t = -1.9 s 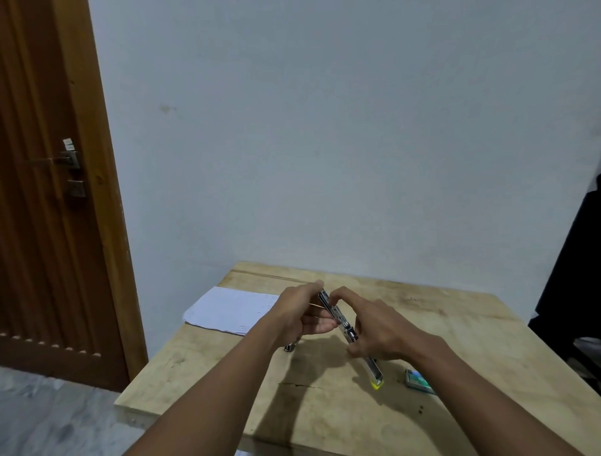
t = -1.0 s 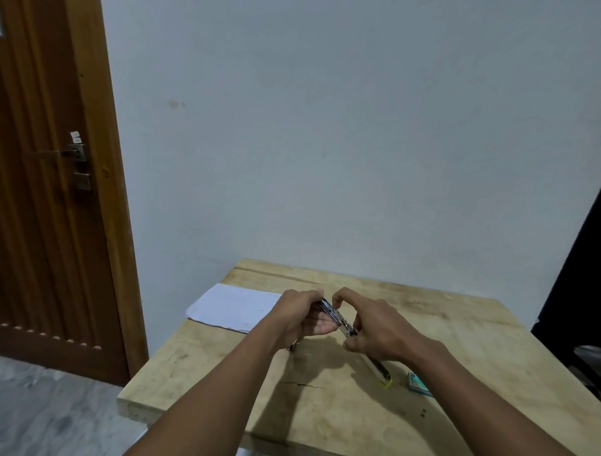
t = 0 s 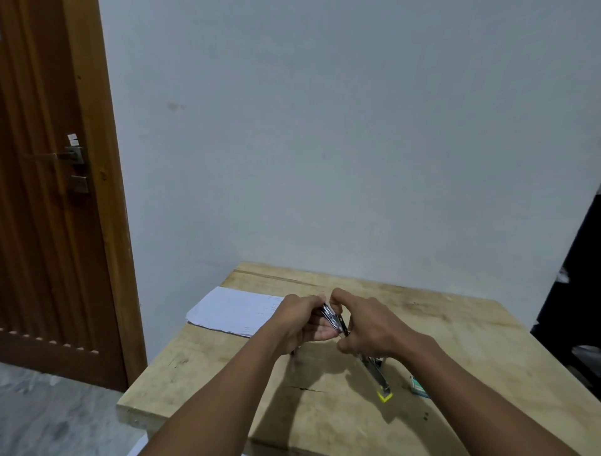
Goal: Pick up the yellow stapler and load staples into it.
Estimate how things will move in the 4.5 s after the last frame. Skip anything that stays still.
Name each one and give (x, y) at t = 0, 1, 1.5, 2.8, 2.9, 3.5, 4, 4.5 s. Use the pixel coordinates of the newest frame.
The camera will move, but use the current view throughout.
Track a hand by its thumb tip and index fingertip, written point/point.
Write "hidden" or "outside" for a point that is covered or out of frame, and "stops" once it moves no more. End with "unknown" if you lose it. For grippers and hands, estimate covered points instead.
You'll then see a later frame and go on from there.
yellow stapler: (349, 338) (340, 331) (338, 315) (346, 325) (346, 325) (349, 321) (347, 314) (340, 320)
left hand: (324, 300)/(337, 316) (311, 291)/(315, 307) (306, 282)/(312, 296) (312, 292)/(320, 291) (313, 290)/(319, 294) (314, 296)/(323, 291) (317, 303)/(323, 287) (314, 275)/(330, 282)
right hand: (341, 343)/(338, 312) (344, 319)/(349, 312) (339, 315)/(329, 308) (349, 325)/(346, 327) (348, 326)/(345, 329) (354, 326)/(352, 330) (353, 321)/(349, 320) (338, 324)/(336, 330)

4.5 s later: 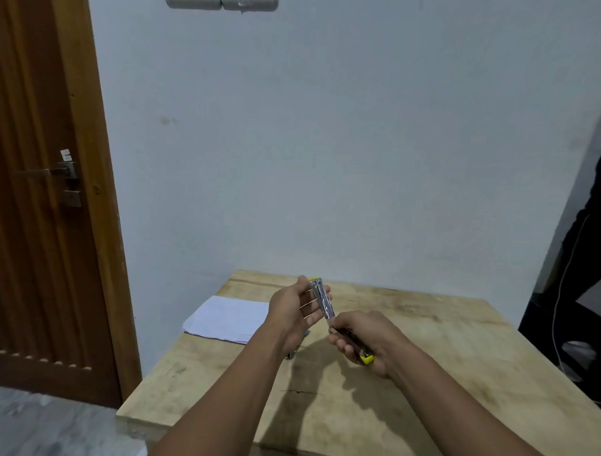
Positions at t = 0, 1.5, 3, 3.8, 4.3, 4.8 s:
yellow stapler: (333, 322) (358, 305) (352, 327) (355, 327) (356, 325) (343, 294)
left hand: (307, 280)/(323, 287) (299, 259)/(334, 286) (336, 282)/(339, 271) (335, 293)/(338, 284) (329, 288)/(336, 280) (319, 304)/(338, 297)
right hand: (331, 326)/(330, 333) (350, 308)/(361, 315) (335, 319)/(340, 329) (341, 322)/(350, 332) (343, 318)/(350, 328) (348, 296)/(352, 282)

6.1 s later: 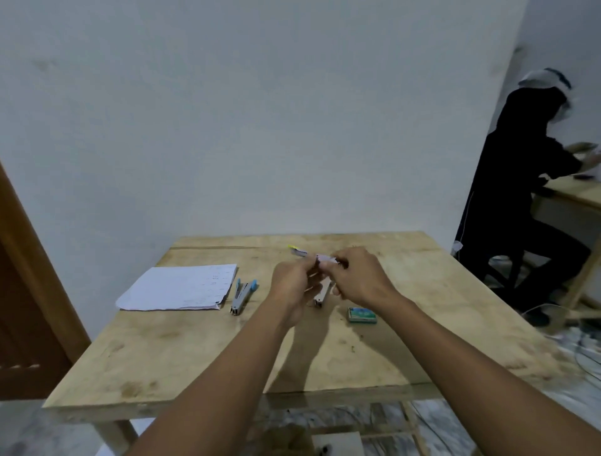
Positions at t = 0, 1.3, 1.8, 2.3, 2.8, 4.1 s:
yellow stapler: (329, 260) (280, 329) stops
left hand: (314, 258)/(326, 262) (362, 315)/(359, 307) (358, 322)/(355, 309) (364, 308)/(361, 306) (361, 313)/(356, 312) (353, 305)/(350, 300)
right hand: (324, 263)/(326, 277) (377, 324)/(364, 308) (377, 313)/(378, 314) stops

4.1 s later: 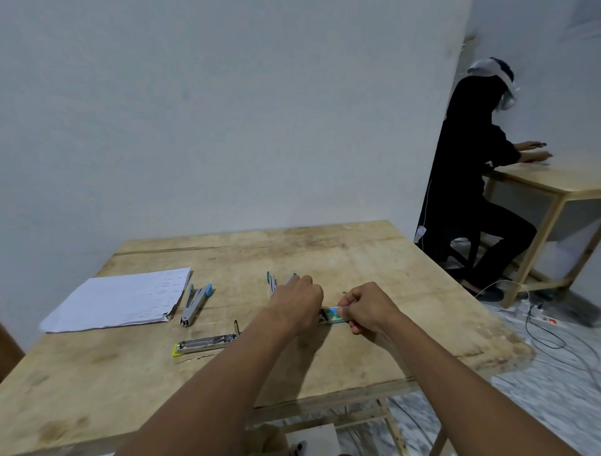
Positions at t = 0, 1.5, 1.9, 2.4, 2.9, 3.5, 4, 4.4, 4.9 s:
yellow stapler: (225, 341) (225, 341) (225, 341) (225, 341) (244, 338) (244, 338) (243, 338) (242, 338) (236, 341)
strip of staples: hidden hidden (259, 278) (238, 289) (253, 331) (253, 332) (253, 334) hidden hidden
left hand: (315, 303)/(312, 298) (290, 291)/(292, 292) (258, 275)/(255, 290) (225, 272)/(226, 288) (244, 337)/(244, 332) stops
right hand: (341, 312)/(342, 313) (325, 321)/(327, 308) (295, 298)/(291, 286) (239, 290)/(241, 289) (259, 331)/(258, 329) (256, 335)/(254, 327) (263, 333)/(250, 333) (270, 316)/(265, 316) (227, 318)/(230, 321)

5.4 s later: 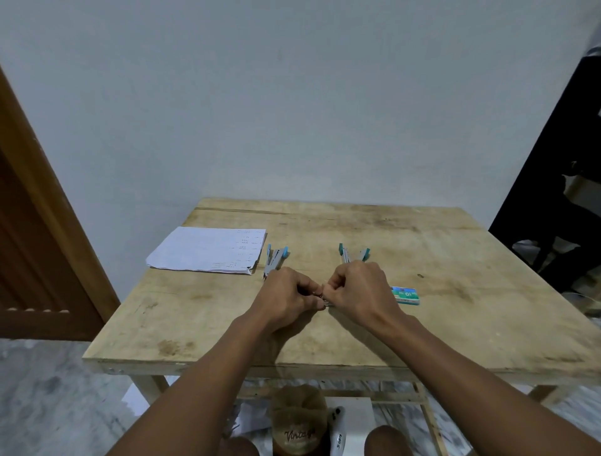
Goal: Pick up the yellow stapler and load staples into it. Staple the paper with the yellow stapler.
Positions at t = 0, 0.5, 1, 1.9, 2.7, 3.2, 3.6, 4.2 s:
yellow stapler: (326, 302) (327, 301) (329, 301) (317, 298) (344, 298) (334, 292) (322, 254) (275, 216)
left hand: (325, 302)/(325, 292) (323, 300)/(325, 294) (324, 300)/(329, 295) (291, 283)/(293, 278) (338, 301)/(343, 292) (319, 295)/(329, 283) (321, 270)/(328, 262) (222, 247)/(215, 240)
right hand: (325, 284)/(327, 292) (322, 283)/(330, 291) (336, 290)/(335, 301) (349, 306)/(348, 304) (348, 309)/(351, 298) (348, 305)/(344, 293) (324, 238)/(339, 248) (254, 217)/(268, 222)

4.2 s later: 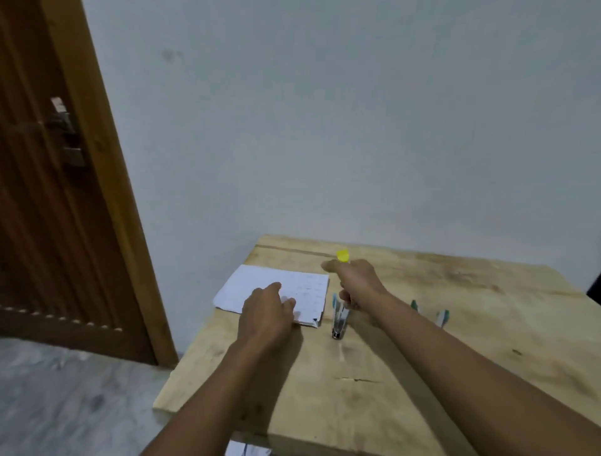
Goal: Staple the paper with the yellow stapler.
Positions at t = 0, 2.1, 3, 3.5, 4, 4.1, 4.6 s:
yellow stapler: (345, 266) (529, 323) (463, 287) (462, 281) (474, 315) (471, 316) (449, 288)
white paper sheets: (274, 292) (461, 297) (398, 281) (397, 270) (396, 260) stops
left hand: (290, 295)/(280, 285) (422, 293)/(454, 295) (391, 278)/(383, 279) (406, 286)/(395, 277) (407, 274)/(393, 268) stops
right hand: (325, 267)/(340, 274) (496, 305)/(501, 307) (423, 286)/(431, 290) (429, 277)/(446, 284) (468, 291)/(448, 306) (464, 294)/(444, 308) (418, 298)/(425, 297)

